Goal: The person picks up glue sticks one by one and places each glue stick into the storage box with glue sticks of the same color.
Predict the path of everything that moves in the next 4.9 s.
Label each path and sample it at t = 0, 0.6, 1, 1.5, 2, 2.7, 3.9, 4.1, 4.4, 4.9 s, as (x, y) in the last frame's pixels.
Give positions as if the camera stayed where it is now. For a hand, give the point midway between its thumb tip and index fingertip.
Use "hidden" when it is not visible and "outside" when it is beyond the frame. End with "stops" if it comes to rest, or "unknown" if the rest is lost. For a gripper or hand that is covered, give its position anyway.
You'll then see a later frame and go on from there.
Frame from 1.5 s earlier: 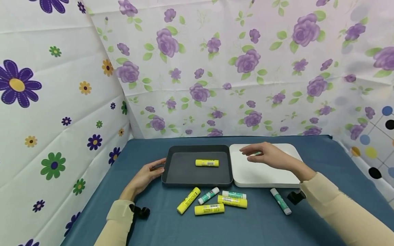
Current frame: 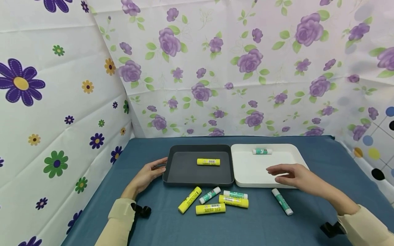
green and white glue stick: (282, 202) (282, 202) (282, 202) (282, 202) (282, 202) (282, 201) (282, 189) (283, 182) (283, 171) (278, 161)
right hand: (267, 172) (274, 184) (277, 190) (276, 193) (273, 193) (272, 195) (275, 186) (277, 179) (276, 169) (273, 159)

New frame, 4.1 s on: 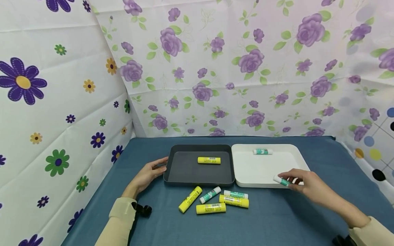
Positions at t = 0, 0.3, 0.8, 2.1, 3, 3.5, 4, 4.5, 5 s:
green and white glue stick: (284, 182) (283, 171) (279, 161) (268, 156) (263, 156) stops
right hand: (278, 179) (277, 169) (273, 159) (262, 155) (258, 154) (258, 153) (258, 153) (260, 150) (262, 148)

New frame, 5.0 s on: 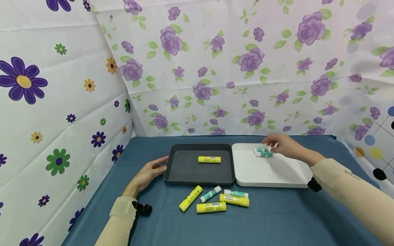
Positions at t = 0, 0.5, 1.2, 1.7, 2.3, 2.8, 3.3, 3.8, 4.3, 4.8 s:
right hand: (262, 147) (258, 149) (245, 161) (233, 172) (222, 182) (213, 191) (208, 199) (205, 204) (204, 205) (203, 207)

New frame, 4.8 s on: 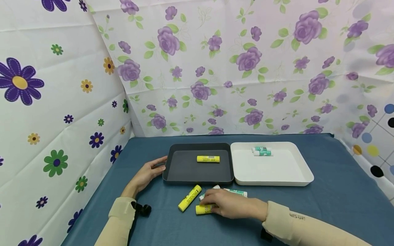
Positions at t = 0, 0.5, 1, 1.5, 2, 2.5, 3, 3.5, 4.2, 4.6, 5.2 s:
yellow glue stick: (210, 209) (210, 210) (211, 206) (212, 200) (213, 194) (215, 181) (212, 168) (210, 161) (206, 159) (206, 158) (205, 163)
right hand: (202, 206) (202, 209) (203, 204) (204, 198) (206, 191) (208, 178) (206, 166) (204, 159) (199, 157) (199, 157) (199, 161)

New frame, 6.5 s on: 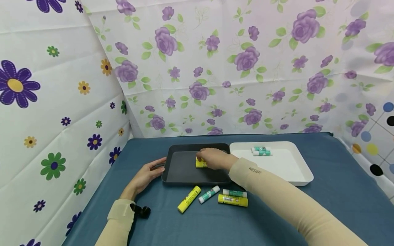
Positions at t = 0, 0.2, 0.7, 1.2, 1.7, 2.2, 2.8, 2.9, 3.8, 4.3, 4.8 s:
right hand: (200, 162) (200, 161) (203, 159) (206, 157) (207, 157) (215, 162) (228, 173) (230, 175) (233, 188) (234, 193) (232, 195)

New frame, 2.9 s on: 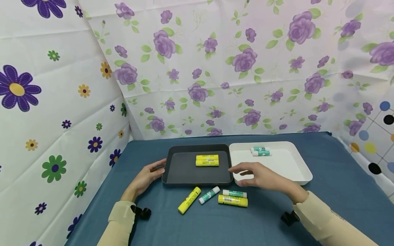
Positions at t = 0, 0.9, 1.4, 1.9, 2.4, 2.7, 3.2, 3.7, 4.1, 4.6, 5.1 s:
yellow glue stick: (233, 201) (233, 201) (233, 201) (233, 201) (232, 203) (233, 204) (232, 210) (232, 211) (232, 209) (230, 203) (229, 179)
right hand: (229, 175) (232, 188) (233, 193) (232, 195) (231, 199) (229, 203) (229, 208) (229, 209) (229, 207) (230, 199) (229, 176)

